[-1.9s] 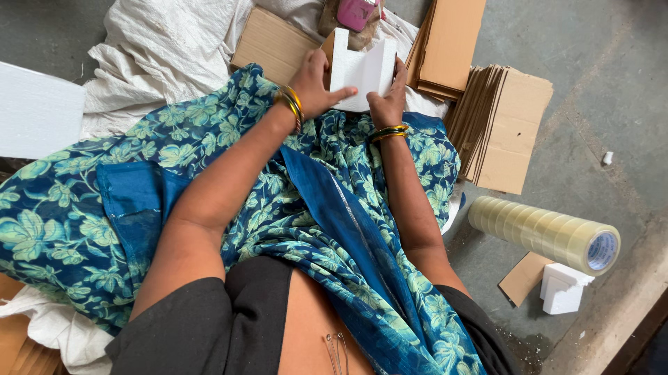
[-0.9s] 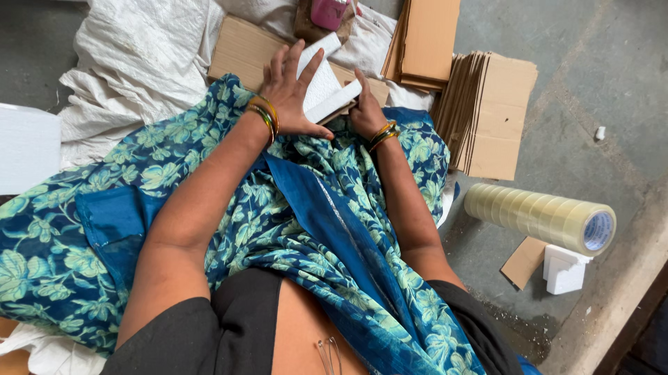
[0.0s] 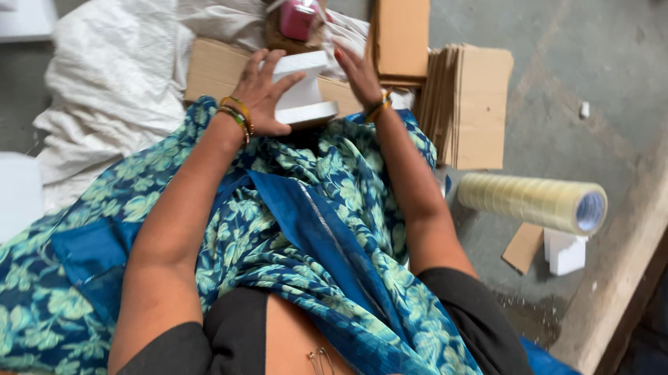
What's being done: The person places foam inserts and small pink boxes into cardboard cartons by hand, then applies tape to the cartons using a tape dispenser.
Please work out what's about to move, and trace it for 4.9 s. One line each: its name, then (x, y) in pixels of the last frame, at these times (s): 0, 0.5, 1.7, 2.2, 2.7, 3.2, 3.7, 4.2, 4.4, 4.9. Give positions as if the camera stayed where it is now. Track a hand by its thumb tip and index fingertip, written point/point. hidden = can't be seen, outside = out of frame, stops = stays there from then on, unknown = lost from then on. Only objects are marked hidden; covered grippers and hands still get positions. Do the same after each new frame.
white U-shaped foam insert: (301, 90) (311, 89) (316, 88) (317, 89) (311, 87) (303, 102) (301, 102) (319, 81) (316, 81) (319, 90)
tan cardboard liner sheet: (482, 107) (482, 107) (484, 104) (507, 104) (328, 46) (335, 83) (336, 84) (321, 88) stops
orange-brown cardboard wrap strip: (311, 124) (320, 121) (325, 120) (325, 121) (318, 118) (322, 119) (325, 119) (328, 119) (322, 122) (328, 125)
left hand: (285, 130)/(302, 76) (291, 129)/(308, 85) (296, 125)/(316, 65) (295, 126)/(315, 57) (305, 121)/(299, 44) (307, 124)/(321, 79) (308, 124)/(316, 79) (310, 126)/(291, 97) (308, 129)/(303, 84) (309, 134)/(303, 50)
right hand: (338, 54)/(337, 40) (378, 42)/(437, 11) (444, 110)/(496, 91) (508, 99)/(510, 100) (342, 98)/(343, 93) (351, 74)/(358, 69) (361, 162)/(358, 97) (347, 100)/(321, 91) (337, 108)/(323, 105) (348, 79)/(339, 87)

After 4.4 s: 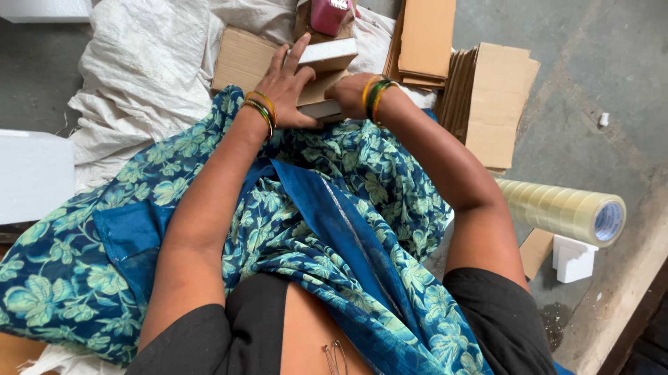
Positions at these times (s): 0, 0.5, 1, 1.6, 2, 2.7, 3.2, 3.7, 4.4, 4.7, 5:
white U-shaped foam insert: (325, 75) (327, 85) (327, 81) (326, 84) (320, 83) (331, 85) (334, 90) (334, 85) (337, 87) (338, 91) (341, 99)
tan cardboard liner sheet: (322, 85) (325, 87) (324, 86) (323, 87) (320, 87) (332, 88) (334, 92) (337, 90) (337, 89) (340, 94) (341, 103)
orange-brown cardboard wrap strip: (330, 118) (335, 122) (332, 122) (329, 123) (315, 139) (321, 146) (321, 148) (320, 143) (322, 148) (328, 150) (330, 156)
left hand: (315, 125)/(312, 78) (315, 130)/(312, 43) (315, 130)/(314, 42) (307, 124)/(321, 43) (310, 66)/(306, 37) (320, 70)/(323, 42) outside (325, 71)/(300, 29) (309, 58)/(307, 32) (342, 17)/(338, 24) (337, 45)/(332, 47)
right hand: (345, 104)/(331, 100) (359, 74)/(350, 81) (345, 72)/(352, 41) (342, 70)/(340, 42) (336, 71)/(343, 40) (337, 74)/(337, 46) (343, 75)/(347, 49) (345, 70)/(350, 44) (352, 74)/(353, 47) (349, 80)/(351, 52) (356, 82)/(352, 53)

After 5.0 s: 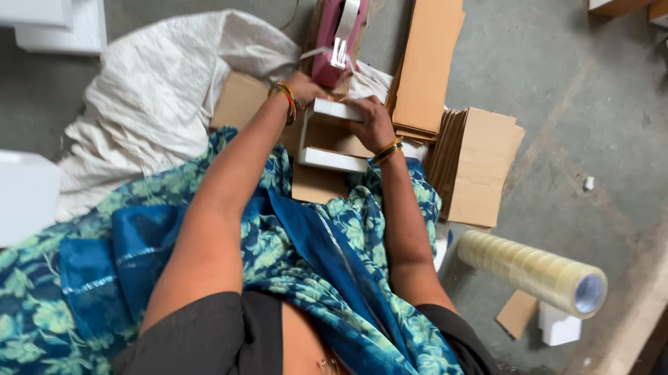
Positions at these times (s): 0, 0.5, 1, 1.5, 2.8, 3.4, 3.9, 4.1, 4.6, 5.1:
white U-shaped foam insert: (333, 133) (312, 113) (320, 121) (318, 115) (317, 122) (318, 115) (315, 114) (317, 115) (316, 133) (305, 113)
tan cardboard liner sheet: (333, 136) (313, 115) (327, 120) (324, 115) (321, 123) (323, 116) (320, 113) (313, 121) (317, 136) (300, 114)
orange-brown cardboard wrap strip: (319, 184) (303, 167) (302, 169) (300, 165) (303, 167) (303, 162) (307, 147) (302, 151) (281, 146) (295, 148)
left hand: (332, 86)/(327, 87) (286, 57)/(279, 42) (323, 101)/(324, 76) (306, 99)/(319, 73) (300, 108)/(323, 81) (303, 110)/(321, 77) (301, 101)/(318, 70) (296, 108)/(299, 62) (303, 120)/(311, 71) (301, 95)/(297, 73)
right hand: (347, 119)/(345, 94) (324, 102)/(324, 79) (356, 48)/(359, 48) (336, 107)/(339, 110) (341, 66)/(341, 70) (348, 95)/(350, 82) (320, 149)/(317, 123) (357, 123)/(340, 114) (339, 112)/(322, 112) (332, 112)/(352, 69)

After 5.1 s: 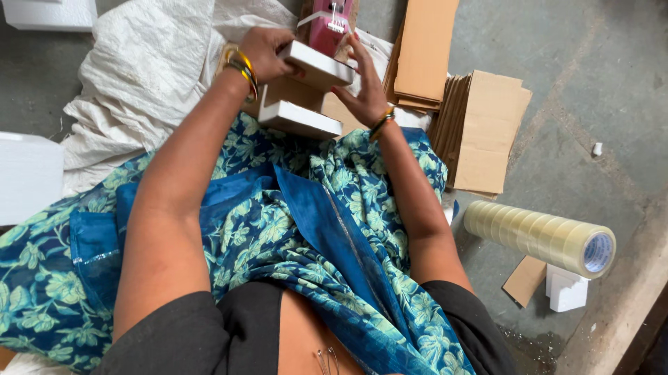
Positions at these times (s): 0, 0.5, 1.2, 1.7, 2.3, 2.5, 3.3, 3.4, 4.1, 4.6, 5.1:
white U-shaped foam insert: (306, 91) (301, 90) (308, 86) (314, 86) (317, 80) (316, 82) (320, 95) (320, 95) (322, 93) (316, 107) (318, 102)
tan cardboard liner sheet: (301, 93) (302, 92) (310, 87) (315, 89) (317, 87) (315, 87) (319, 99) (319, 99) (324, 99) (315, 109) (323, 102)
orange-brown cardboard wrap strip: (297, 128) (295, 125) (300, 120) (307, 122) (310, 116) (313, 119) (312, 130) (312, 131) (316, 130) (309, 144) (309, 133)
left hand: (301, 73)/(295, 49) (299, 73)/(300, 41) (314, 69)/(313, 44) (321, 72)/(320, 51) (332, 70)/(321, 44) (328, 68)/(321, 43) (323, 83)/(324, 62) (324, 83)/(324, 63) (330, 80)/(335, 58) (341, 8)/(325, 18) (313, 85)/(308, 72)
right hand: (334, 89)/(352, 42) (323, 75)/(323, 50) (363, 45)/(360, 31) (352, 17)/(359, 15) (330, 77)/(332, 81) (323, 83)/(326, 87) (341, 38)/(340, 42) (340, 42)/(341, 46) (343, 93)/(355, 42) (337, 97)/(338, 71) (340, 90)/(342, 65)

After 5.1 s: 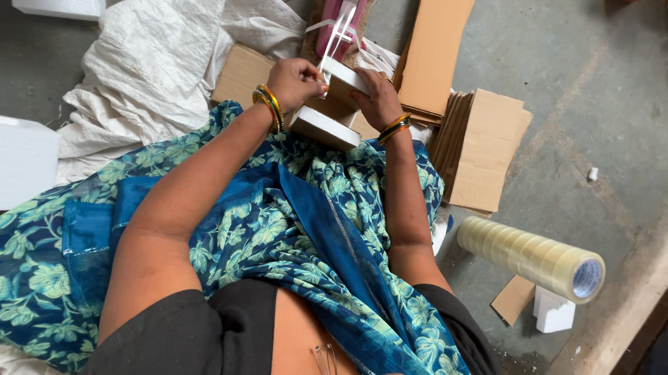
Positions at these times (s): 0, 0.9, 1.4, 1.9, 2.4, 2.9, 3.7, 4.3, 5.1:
white U-shaped foam insert: (330, 104) (325, 109) (327, 113) (331, 122) (331, 100) (319, 96) (319, 88) (320, 92) (314, 100)
tan cardboard liner sheet: (334, 105) (325, 109) (326, 113) (328, 124) (330, 97) (320, 105) (320, 86) (323, 100) (313, 111)
orange-brown cardboard wrap strip: (318, 134) (315, 144) (319, 148) (330, 158) (317, 136) (343, 130) (348, 90) (348, 96) (346, 110)
left hand: (326, 88)/(322, 75) (302, 77)/(295, 49) (336, 62)/(327, 61) (312, 87)/(300, 71) (306, 93)/(296, 80) (311, 76)/(312, 54) (309, 75)/(308, 57) (311, 77)/(305, 57) (311, 90)/(310, 73)
right hand: (352, 94)/(355, 70) (349, 100)/(350, 72) (350, 105)/(348, 78) (348, 114)/(340, 88) (364, 101)/(375, 77) (369, 66)/(363, 62) (322, 87)/(317, 90) (318, 92)/(311, 95) (339, 55)/(345, 56)

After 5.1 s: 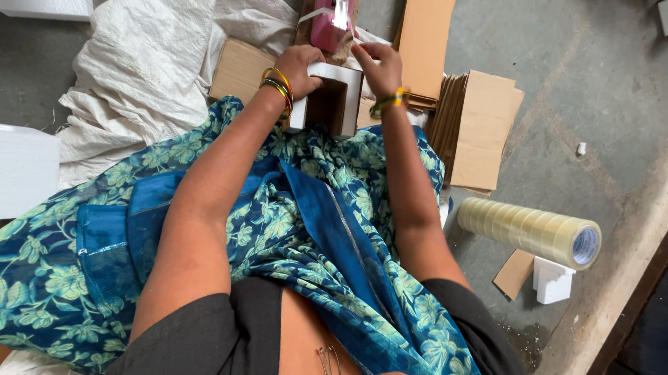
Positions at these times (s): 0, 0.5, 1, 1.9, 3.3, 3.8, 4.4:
white U-shaped foam insert: (327, 94) (332, 99) (333, 100) (336, 162) hidden hidden hidden
tan cardboard liner sheet: (326, 105) (332, 109) (333, 110) (327, 174) hidden hidden hidden
orange-brown cardboard wrap strip: (360, 102) (366, 107) (352, 115) (328, 129) hidden hidden hidden
left hand: (322, 83)/(321, 66) (326, 86)/(327, 70) (326, 89)/(323, 72) (317, 161)/(325, 149) (352, 115)/(358, 102) unknown
right hand: (353, 45)/(358, 45) (342, 39)/(345, 47) (341, 71)/(340, 74) (341, 120)/(343, 98) (400, 83)/(420, 66) (395, 83)/(398, 73) (385, 97)/(388, 92)

